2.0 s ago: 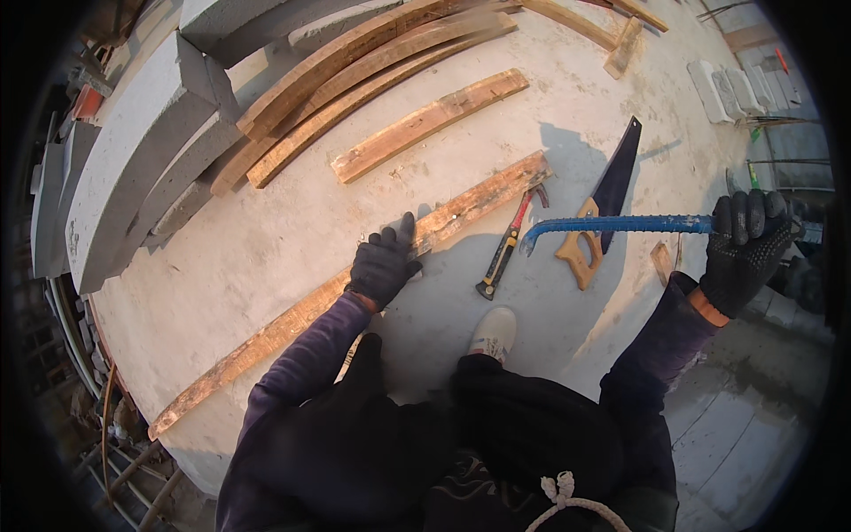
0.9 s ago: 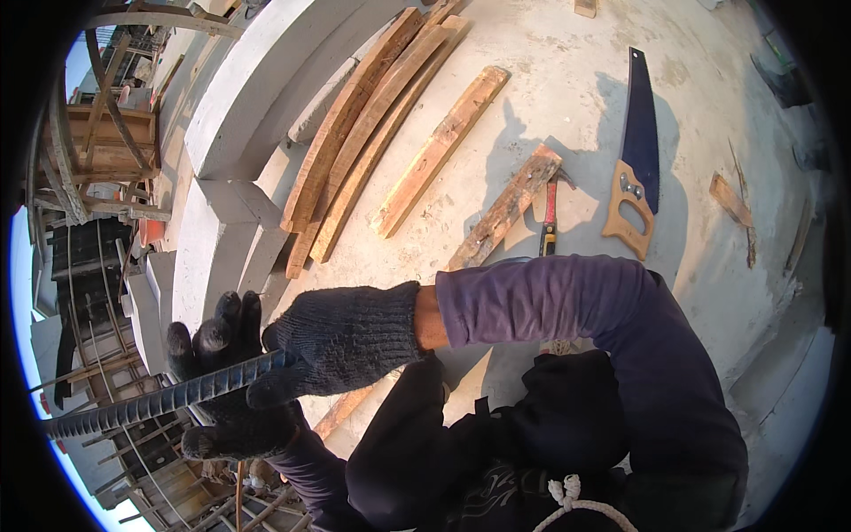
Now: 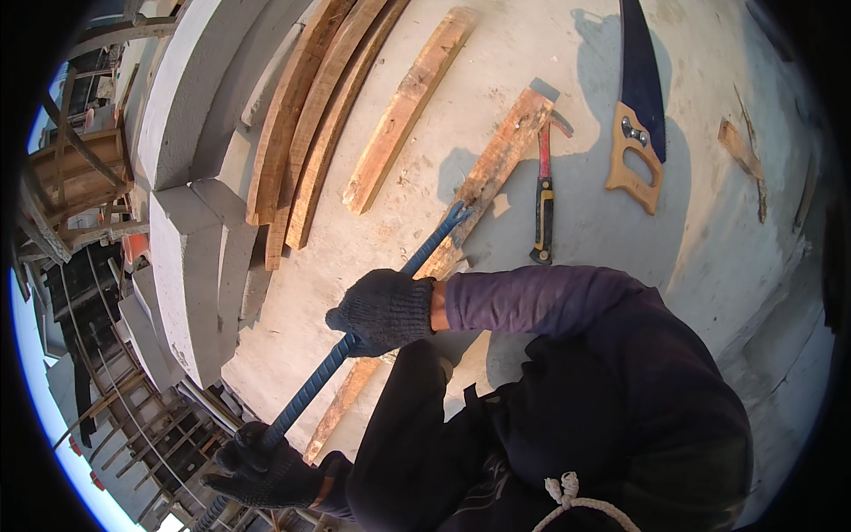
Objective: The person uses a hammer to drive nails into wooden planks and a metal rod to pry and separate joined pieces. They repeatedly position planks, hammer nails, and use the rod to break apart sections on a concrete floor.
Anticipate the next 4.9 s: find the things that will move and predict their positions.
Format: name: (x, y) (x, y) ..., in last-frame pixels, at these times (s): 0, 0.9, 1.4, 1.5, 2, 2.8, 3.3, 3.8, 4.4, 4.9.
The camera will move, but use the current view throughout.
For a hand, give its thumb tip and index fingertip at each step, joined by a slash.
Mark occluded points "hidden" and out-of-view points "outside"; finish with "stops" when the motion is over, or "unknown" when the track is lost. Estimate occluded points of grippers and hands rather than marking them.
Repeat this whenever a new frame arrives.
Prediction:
blue metal pry bar: (339, 352) (308, 354) (288, 380) (293, 381) (311, 378) (404, 315) (357, 361) (335, 380) (334, 339) (360, 311)
short wooden plank: (404, 105) (408, 112) (377, 182) (382, 180) (376, 173) stops
rusty nail: hidden hidden hidden hidden hidden (305, 359) (305, 359) (305, 359) (284, 367) (335, 298)
left hand: (237, 435)/(221, 440) (193, 459)/(232, 447) (197, 473)/(239, 463) (200, 475)/(242, 463) (209, 479)/(249, 467) (323, 405)/(335, 411) (315, 411)/(323, 408) (284, 393)/(284, 396) (266, 361)/(267, 365) (299, 324)/(287, 327)
right hand: (349, 352)/(352, 321) (366, 171)/(344, 164) (397, 260)/(395, 271) (411, 258)/(410, 262) (425, 310)/(399, 293) (399, 303)/(397, 294) (369, 346)/(351, 315) (359, 340)/(353, 329) (355, 290)/(349, 286) (377, 289)/(377, 283)

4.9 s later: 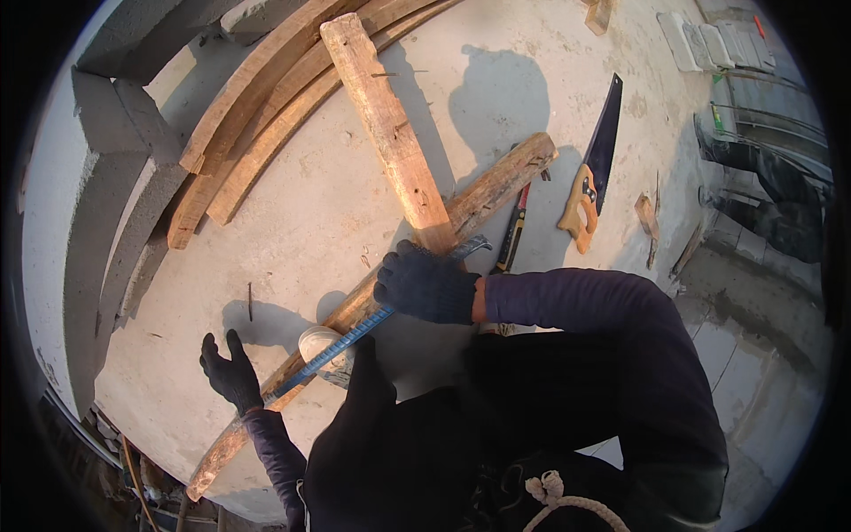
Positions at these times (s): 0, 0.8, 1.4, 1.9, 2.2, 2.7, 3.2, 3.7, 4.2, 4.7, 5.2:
blue metal pry bar: (368, 326) (433, 329) (325, 422) (461, 293) (663, 239) (684, 178) (678, 177) (520, 292) (474, 340) (402, 323) (412, 269)
short wooden plank: (402, 153) (402, 153) (414, 160) (468, 140) stops
left hand: (228, 337)/(207, 342) (323, 399)/(323, 381) unknown
right hand: (399, 298)/(399, 289) (532, 305)/(543, 298) (537, 269)/(526, 267) (603, 222)/(588, 214) (651, 267)/(676, 220) (638, 191)/(641, 183) (629, 180)/(634, 173) (579, 207)/(586, 202) (591, 286)/(595, 263) (465, 347)/(473, 331) (591, 180)/(588, 166)

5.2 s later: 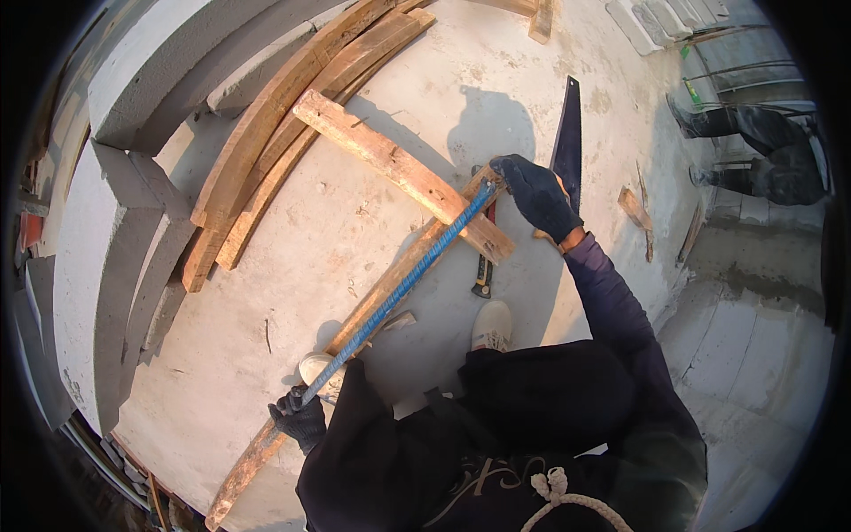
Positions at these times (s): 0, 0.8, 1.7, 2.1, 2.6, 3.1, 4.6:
blue metal pry bar: (396, 295) (384, 323) (439, 358) stops
long wooden plank: (379, 295) (379, 295) (379, 295) (390, 286) (353, 291) (364, 294) (392, 259)
short wooden plank: (406, 173) (406, 173) (406, 173) (422, 143) (539, 148) (543, 149) (391, 176)
left hand: (266, 403)/(281, 408) (263, 398)/(277, 398) (411, 325)/(394, 296) (446, 302)/(414, 266) (404, 278)/(393, 262) (394, 272)/(388, 262) (419, 266)/(383, 240)
right hand: (503, 175)/(498, 163) (372, 352)/(353, 316) (491, 281)/(503, 245) (514, 234)/(530, 200) (543, 198)/(568, 189) (548, 202)/(569, 197) (480, 264)/(497, 227)

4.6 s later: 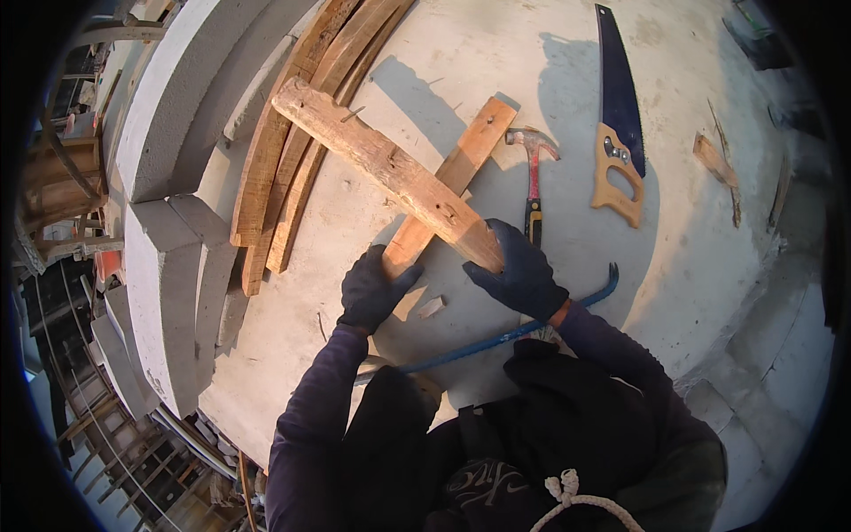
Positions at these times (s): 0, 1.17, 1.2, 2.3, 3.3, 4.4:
blue metal pry bar: (472, 348) (326, 391) (318, 397) (282, 223) (345, 351) (355, 351)
short wooden plank: (396, 173) (562, 171) stops
left hand: (416, 270)/(381, 247) (320, 427)/(273, 419) (314, 432)/(263, 424) unknown
right hand: (472, 267)/(494, 221) (408, 400)/(427, 385) (403, 405)/(421, 390) (406, 192)/(430, 185) (342, 340)/(344, 320) (345, 346)/(340, 326)

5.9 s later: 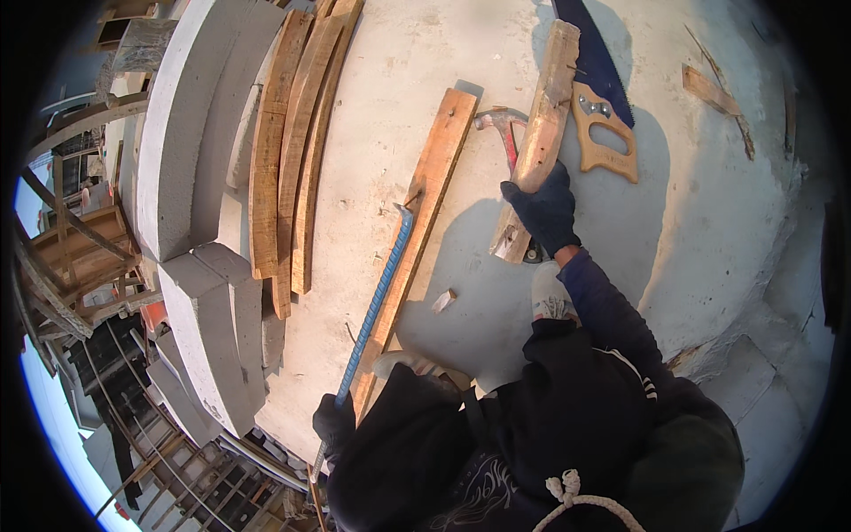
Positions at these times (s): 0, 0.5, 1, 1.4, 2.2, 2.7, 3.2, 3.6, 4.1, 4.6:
blue metal pry bar: (368, 325) (294, 337) (274, 343) (342, 339) (391, 336) (399, 339) (377, 332) (320, 272) (303, 250) (316, 119)
short wooden plank: (541, 140) (494, 326) (371, 246) (354, 229) (273, 303) (273, 303) (353, 226) (418, 227) (399, 240) (399, 240)
rusty nail: (412, 198) (412, 198) (412, 198) (412, 198) (416, 212) (333, 328) stops
left hand: (346, 391)/(339, 406) (241, 415)/(224, 433) (209, 435)/(185, 454) (309, 442)/(290, 450) (380, 393)/(382, 399) (391, 400)/(390, 399) (377, 410)/(371, 415) (312, 383)/(296, 398) (252, 338)/(207, 371) (240, 146)/(135, 174)
right hand: (506, 187)/(549, 164) (596, 319)/(565, 282) (429, 289)/(434, 251) (420, 281)/(429, 235) (351, 236)/(333, 236) (347, 359)/(321, 325) (433, 287)/(442, 236) (506, 270)/(511, 227) (362, 233)/(368, 191) (371, 132)/(393, 125)

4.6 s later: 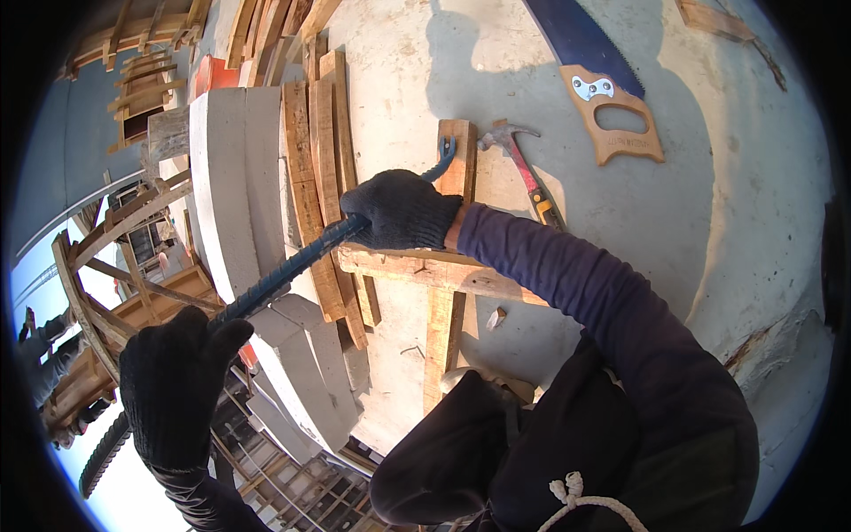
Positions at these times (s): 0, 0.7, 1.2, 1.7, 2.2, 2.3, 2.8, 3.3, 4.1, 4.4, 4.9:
blue metal pry bar: (286, 273) (374, 320) (370, 326) (372, 316) (299, 309) (300, 305) (307, 348) (448, 307) (415, 383) (405, 368) (414, 340)
short wooden plank: (445, 271) (445, 271) (445, 271) (443, 274) (432, 197) (432, 196) (428, 210) stops
rusty nail: (448, 142) (448, 142) (448, 142) (448, 142) (448, 142) (448, 142) (448, 142) (448, 142) (448, 142) (272, 384) (339, 383)
left hand: (241, 330)/(202, 359) (359, 383)/(344, 392) (361, 380)/(348, 388) (353, 392)/(339, 397) (261, 384)/(241, 394) (260, 380)/(243, 386) (277, 417)/(258, 429) (450, 394)/(445, 401) (351, 412)/(348, 413) (275, 387)/(282, 394) (343, 392)/(339, 393)
right hand: (346, 240)/(365, 224) (390, 299)/(385, 268) (415, 304)/(412, 247) (495, 321)/(489, 281) (488, 239)/(494, 205) (488, 234)/(491, 198) (323, 351)/(330, 316) (429, 340)/(428, 333) (400, 352)/(388, 322) (399, 342)/(384, 313) (416, 339)/(407, 331)

